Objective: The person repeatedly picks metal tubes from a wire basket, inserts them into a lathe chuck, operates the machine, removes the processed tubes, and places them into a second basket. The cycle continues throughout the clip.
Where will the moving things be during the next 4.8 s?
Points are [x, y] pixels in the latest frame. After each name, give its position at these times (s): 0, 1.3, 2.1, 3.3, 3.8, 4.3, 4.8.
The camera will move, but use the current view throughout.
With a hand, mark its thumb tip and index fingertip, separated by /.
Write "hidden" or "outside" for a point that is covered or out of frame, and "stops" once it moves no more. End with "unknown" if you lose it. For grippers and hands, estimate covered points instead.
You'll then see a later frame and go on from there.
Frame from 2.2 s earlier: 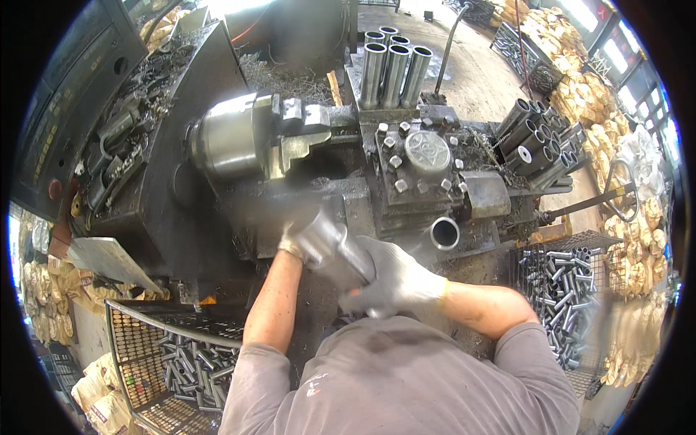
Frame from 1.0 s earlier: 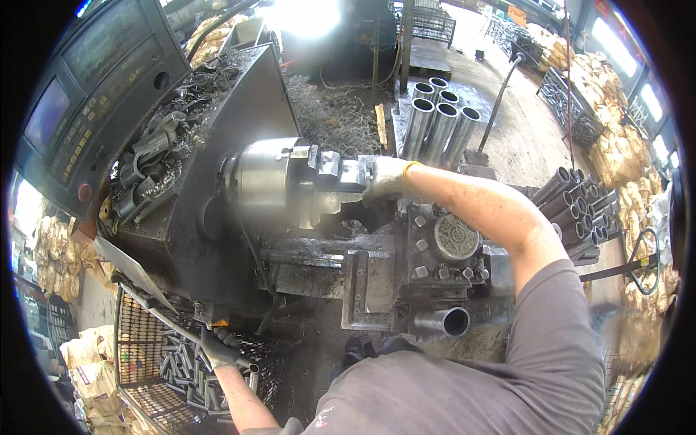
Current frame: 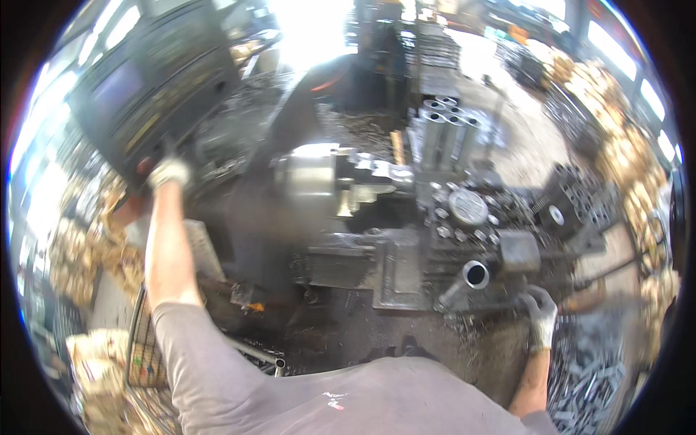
steel tube: [464, 284] outside hidden hidden hidden hidden hidden
left hand: [179, 154]/[163, 138] outside outside unknown
right hand: [526, 297]/[528, 289] outside outside unknown

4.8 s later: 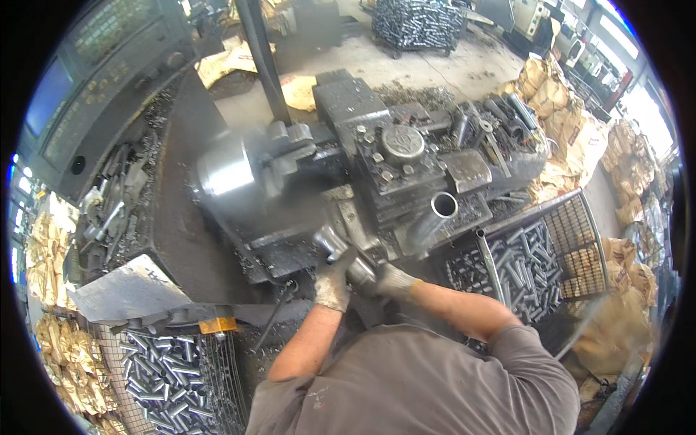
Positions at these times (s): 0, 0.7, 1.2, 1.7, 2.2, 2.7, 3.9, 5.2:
steel tube: [432, 220] [432, 220] [307, 296] [303, 284] [310, 169] [314, 142] [302, 142] hidden
split steel sleeve half: [335, 261] [326, 279] [300, 297] [298, 290] [316, 199] [302, 153] [289, 153] hidden
split steel sleeve half: hidden [353, 253] [343, 250] [344, 245] [320, 162] [299, 143] [288, 139] hidden
left hand: [346, 249]/[338, 243] [296, 255]/[326, 251] [284, 268]/[309, 269] [271, 264]/[299, 255] [310, 194]/[327, 185] [273, 309]/[276, 304] [219, 341]/[226, 342] [335, 410]/[337, 410]
right hand: [360, 291]/[366, 280] [452, 240]/[461, 218] [349, 256]/[331, 235] [342, 252]/[349, 242] [336, 204]/[318, 152] [344, 153]/[331, 141] [349, 128]/[340, 108] [342, 337]/[328, 333]

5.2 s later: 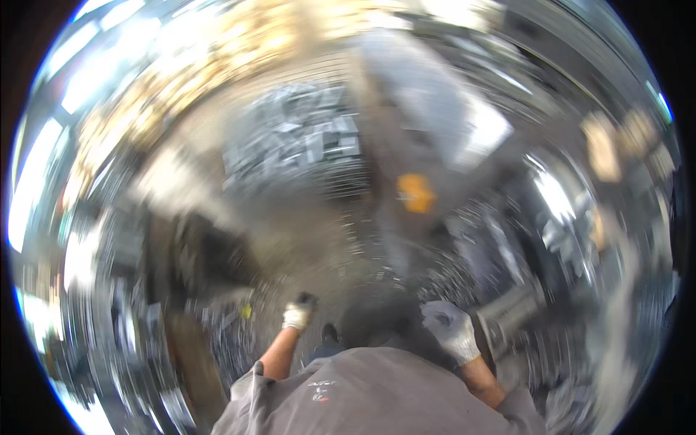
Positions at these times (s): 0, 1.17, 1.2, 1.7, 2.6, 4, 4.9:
steel tube: hidden hidden hidden hidden hidden [162, 429] [147, 413]
steel tube: hidden hidden hidden hidden [333, 117] [141, 381] [140, 386]
left hand: [312, 303]/[311, 305] [232, 415]/[235, 418] [235, 406]/[238, 409] [241, 250]/[245, 252] [254, 234]/[257, 240] [180, 416]/[178, 424] [174, 425]/[163, 430]
right hand: [426, 321]/[428, 307] [257, 294]/[259, 289] [257, 285]/[259, 281] [313, 126]/[330, 128] [334, 124]/[336, 128] [149, 382]/[137, 385] [142, 399]/[145, 400]

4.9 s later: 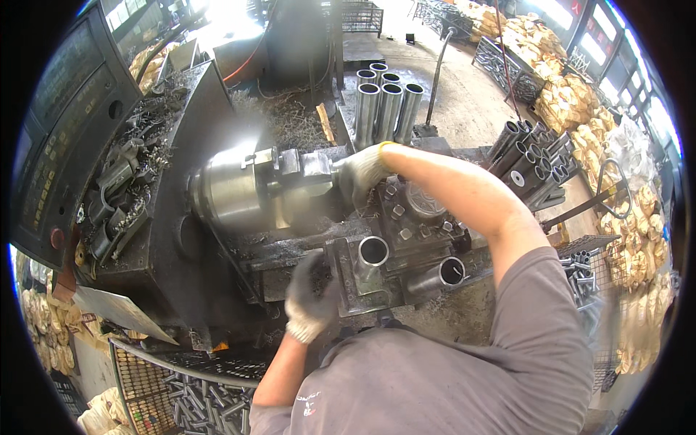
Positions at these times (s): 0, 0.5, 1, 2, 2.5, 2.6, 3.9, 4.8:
steel tube: [332, 171] [332, 171] [332, 171] [344, 210] [370, 306] [369, 312] [308, 321] [334, 168]
split steel sleeve half: hidden hidden hidden [316, 211] [344, 321] [341, 324] [296, 326] [314, 176]
split steel sleeve half: hidden hidden hidden [316, 190] [370, 296] [370, 296] [349, 296] [315, 162]
left hand: [332, 283]/[314, 254] [270, 231]/[250, 208] [252, 188]/[231, 160] [299, 239]/[271, 208] [326, 305]/[337, 297] [323, 305]/[335, 298] [261, 308]/[296, 292] [286, 311]/[283, 306]
right hand: [362, 204]/[353, 199] [360, 182]/[351, 173] [357, 127]/[354, 117] [377, 235]/[373, 188] [388, 335]/[387, 315] [383, 341]/[382, 322] [351, 296]/[352, 282] [365, 181]/[354, 164]

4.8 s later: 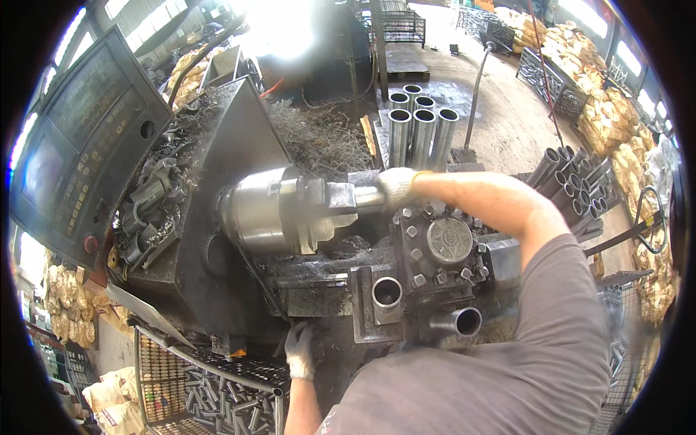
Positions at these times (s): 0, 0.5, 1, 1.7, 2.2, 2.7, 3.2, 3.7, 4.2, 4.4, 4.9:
steel tube: [364, 196] [346, 199] [356, 195] [356, 195] [356, 195] hidden hidden hidden hidden hidden hidden
steel tube: [455, 322] [455, 322] [455, 322] [455, 322] [454, 323] outside hidden hidden hidden hidden hidden
left hand: [307, 328]/[305, 322] [224, 364]/[239, 365] [213, 361]/[209, 361] [116, 230]/[96, 213] [343, 418]/[337, 416] outside outside outside outside outside unknown
right hand: [394, 211]/[384, 192] [373, 220]/[375, 204] [402, 192]/[401, 163] [512, 313]/[516, 300] [458, 324]/[464, 285] outside outside unknown

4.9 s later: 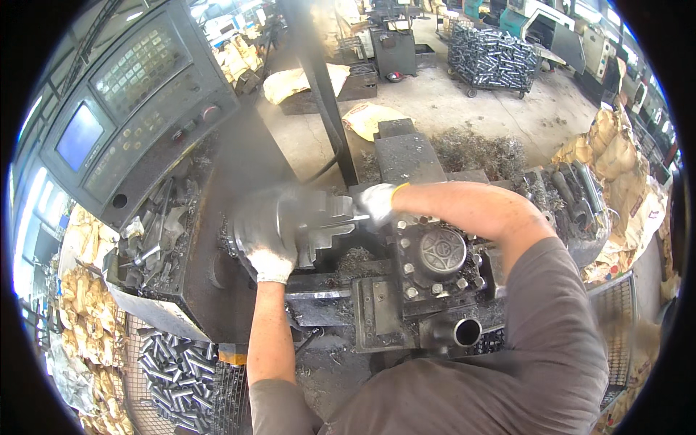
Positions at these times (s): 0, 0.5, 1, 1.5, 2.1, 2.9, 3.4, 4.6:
steel tube: [353, 210] [392, 201] [420, 262] [379, 332] hidden hidden hidden hidden
steel tube: [455, 332] [455, 332] [455, 332] [455, 332] [460, 332] [358, 332] [374, 205] [328, 232]
split steel sleeve half: hidden [375, 214] [375, 280] [373, 344] [356, 349] [356, 318] [367, 213] [311, 241]
split steel sleeve half: hidden [374, 201] hidden hidden [386, 330] [370, 314] [368, 199] [312, 226]
left hand: [292, 224]/[275, 200] [288, 227]/[272, 204] [324, 256]/[292, 212] [369, 327]/[372, 320] [340, 328]/[361, 332] [314, 312]/[347, 296] [329, 315]/[328, 305] [219, 344]/[195, 335]
right hand: [375, 228]/[375, 215] [421, 211]/[419, 192] [413, 261]/[440, 196] [382, 361]/[399, 342] [454, 337]/[472, 321] [348, 343]/[364, 316] [409, 206]/[396, 190] [414, 321]/[407, 308]

